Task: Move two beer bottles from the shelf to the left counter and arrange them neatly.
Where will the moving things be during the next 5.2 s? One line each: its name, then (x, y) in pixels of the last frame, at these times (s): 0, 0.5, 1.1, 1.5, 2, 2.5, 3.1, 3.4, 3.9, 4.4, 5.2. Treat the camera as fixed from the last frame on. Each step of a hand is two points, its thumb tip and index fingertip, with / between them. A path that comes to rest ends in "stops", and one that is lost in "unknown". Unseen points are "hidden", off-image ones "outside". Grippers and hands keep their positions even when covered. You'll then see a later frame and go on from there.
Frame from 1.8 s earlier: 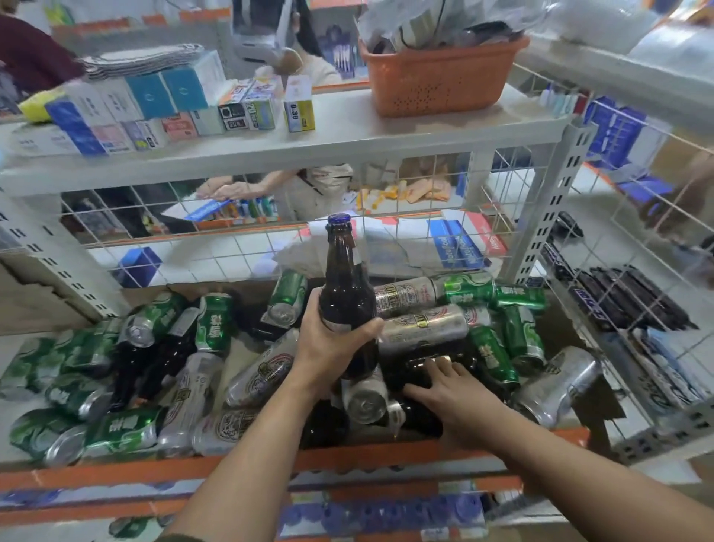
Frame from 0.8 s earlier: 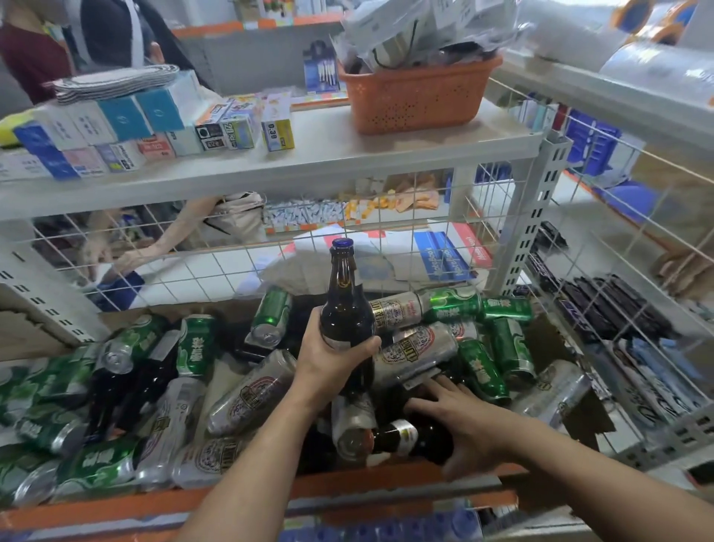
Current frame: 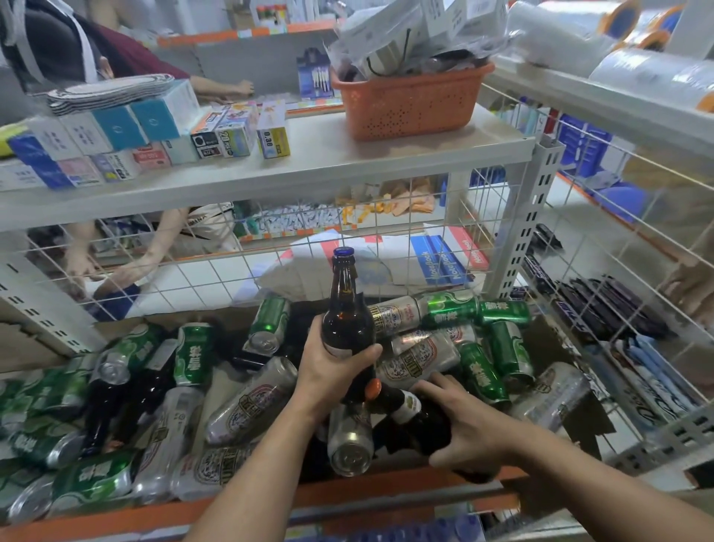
brown beer bottle with blue cap: (347, 326) (354, 328) (359, 330) (361, 330) (358, 324) (350, 320) (95, 397) outside hidden hidden outside
brown beer bottle with orange cap: (427, 426) (434, 430) (440, 435) (443, 435) (445, 414) (452, 379) (244, 369) outside outside outside outside
left hand: (379, 351)/(348, 324) (383, 354)/(355, 327) (388, 357)/(360, 326) (390, 358)/(362, 328) (393, 351)/(360, 316) (380, 349)/(351, 318) (157, 408)/(99, 379) outside unknown
right hand: (426, 457)/(397, 394) (432, 460)/(403, 387) (428, 460)/(408, 393) (431, 460)/(416, 404) (432, 436)/(421, 384) (439, 401)/(428, 349) (203, 411)/(201, 353) outside outside outside outside

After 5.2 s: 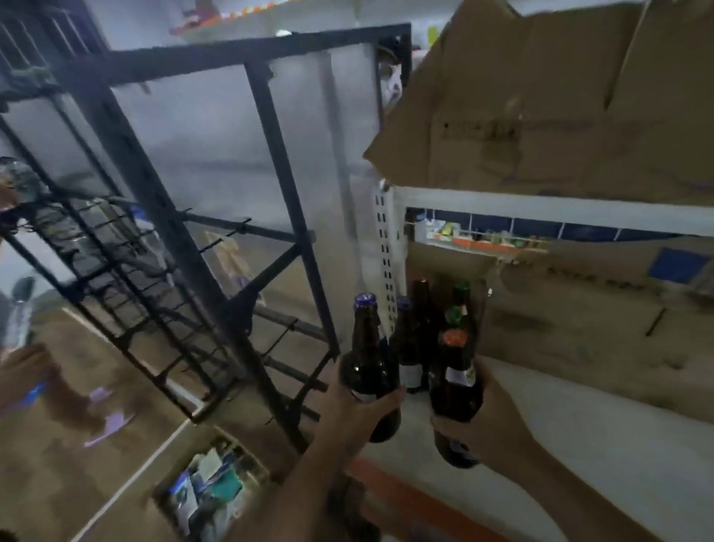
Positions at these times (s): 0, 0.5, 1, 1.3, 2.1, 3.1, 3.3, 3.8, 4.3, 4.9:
brown beer bottle with blue cap: (371, 369) (389, 375) (391, 377) (388, 374) (390, 377) hidden hidden hidden hidden hidden
brown beer bottle with orange cap: (456, 399) (444, 403) (447, 405) (447, 403) (440, 395) hidden hidden hidden hidden hidden
left hand: (410, 394)/(374, 356) (414, 409)/(393, 365) (419, 415)/(400, 368) (412, 415)/(396, 368) (409, 419)/(382, 368) unknown
right hand: (425, 418)/(441, 361) (411, 416)/(440, 385) (416, 431)/(447, 402) (415, 428)/(449, 404) (410, 428)/(460, 382) unknown

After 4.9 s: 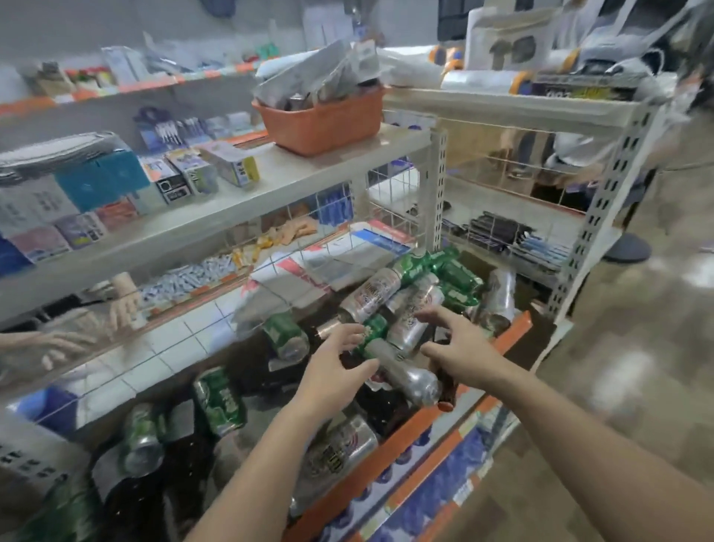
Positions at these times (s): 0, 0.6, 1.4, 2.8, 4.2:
brown beer bottle with green cap: (379, 402) (379, 402) (379, 402) (373, 391) (355, 361)
brown beer bottle with orange cap: (444, 371) (444, 371) (450, 364) (433, 313) (428, 324)
left hand: (379, 358)/(369, 328) (387, 318)/(374, 296) (385, 358)/(359, 349) (379, 364)/(360, 381) (387, 357)/(342, 352)
right hand: (424, 345)/(414, 315) (433, 316)/(412, 295) (448, 365)/(425, 357) (433, 341)/(411, 307) (424, 355)/(411, 317)

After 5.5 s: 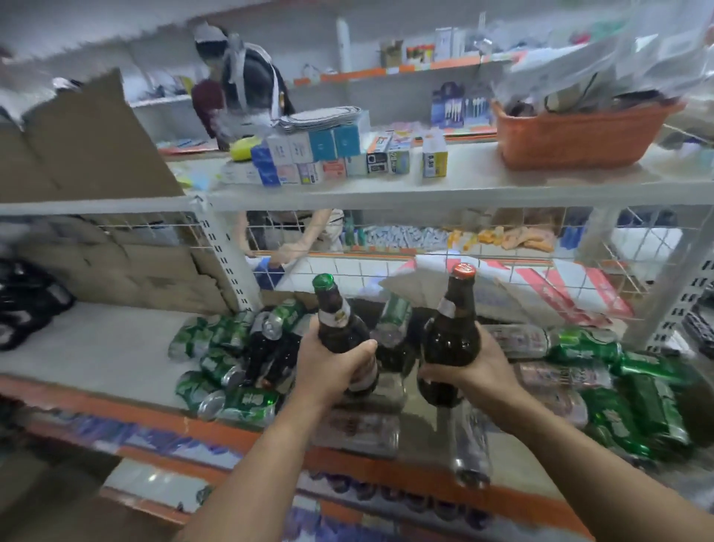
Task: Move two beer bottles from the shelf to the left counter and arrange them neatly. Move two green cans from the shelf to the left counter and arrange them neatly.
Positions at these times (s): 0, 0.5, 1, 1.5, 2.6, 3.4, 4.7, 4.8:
brown beer bottle with green cap: (344, 335) (32, 374) outside outside (30, 280) (66, 289) stops
brown beer bottle with orange cap: (450, 338) (177, 331) outside outside (83, 296) (96, 295) (95, 289) (95, 289)
left hand: (366, 345)/(346, 334) (76, 368)/(49, 356) outside outside (55, 296)/(54, 281) (73, 313)/(82, 296) (45, 284)/(57, 275) (38, 284)/(52, 271)
right hand: (421, 378)/(436, 343) (152, 378)/(172, 338) outside outside (65, 313)/(87, 298) (83, 316)/(96, 294) (73, 302)/(94, 284) (69, 304)/(95, 287)

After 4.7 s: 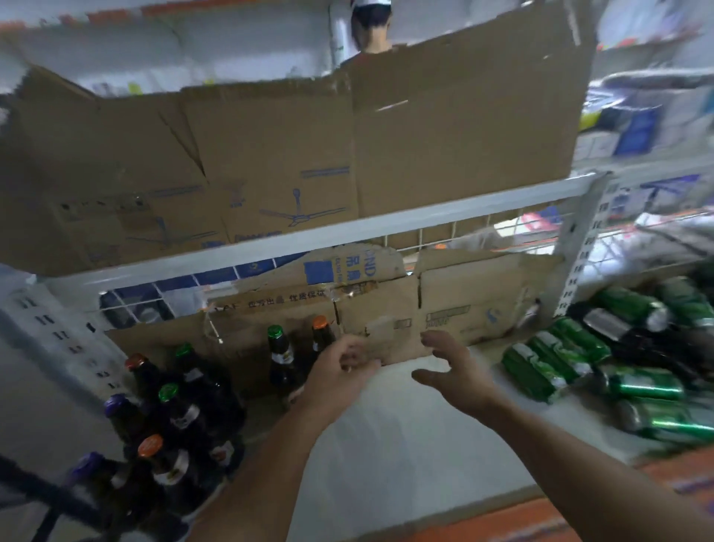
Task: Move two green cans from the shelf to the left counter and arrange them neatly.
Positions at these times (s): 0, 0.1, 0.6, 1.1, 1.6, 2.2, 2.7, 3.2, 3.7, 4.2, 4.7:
green soda can: (634, 307) (634, 307) (634, 307) (634, 307) (634, 307) (631, 298) (627, 291) (624, 259) (575, 282) (432, 339) (393, 359)
green soda can: (686, 302) (686, 302) (686, 302) (686, 302) (686, 302) (682, 290) (682, 280) (695, 253) (639, 259) (500, 319) (449, 346)
left hand: (383, 361)/(374, 342) (416, 356)/(405, 332) outside outside (674, 326)/(662, 307) (673, 308)/(624, 286) (650, 300)/(625, 283) (630, 236)/(601, 243) (608, 269)/(566, 269) (453, 334)/(431, 317) (415, 368)/(397, 343)
right hand: (415, 375)/(421, 339) (446, 374)/(456, 337) outside outside outside (689, 310)/(686, 293) (688, 295)/(691, 289) outside/(667, 244) (633, 271)/(620, 252) (483, 331)/(492, 317) (431, 363)/(434, 335)

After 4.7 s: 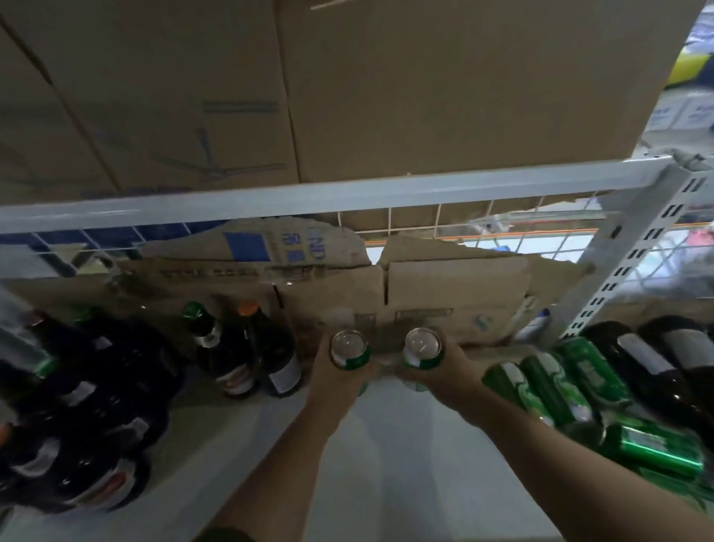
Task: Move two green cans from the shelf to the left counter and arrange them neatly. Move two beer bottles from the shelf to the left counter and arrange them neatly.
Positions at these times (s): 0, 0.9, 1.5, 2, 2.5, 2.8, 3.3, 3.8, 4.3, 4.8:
green soda can: (350, 358) (365, 353) (365, 358) stops
green soda can: (422, 355) (404, 353) stops
brown beer bottle with blue cap: (641, 363) (641, 363) (641, 363) (641, 363) (641, 363) (662, 392) (651, 391) (651, 385) (647, 336) (636, 337)
brown beer bottle with orange cap: (689, 352) (689, 352) (689, 352) (689, 352) (689, 352) (704, 381) (697, 380) (698, 380) (706, 331) (681, 317)
left hand: (376, 372)/(359, 340) (385, 384)/(360, 338) (374, 343)/(357, 325) (593, 359)/(583, 325) (704, 386)/(707, 356) (705, 401)/(700, 372) (671, 395)/(696, 359) (679, 402)/(699, 359) (712, 333)/(678, 313) (695, 360)/(662, 321)
right hand: (393, 373)/(408, 338) (389, 386)/(397, 337) (435, 378)/(444, 327) (643, 357)/(640, 323) outside outside/(700, 362) outside/(693, 350) outside/(696, 349) outside/(694, 319) (678, 348)/(691, 317)

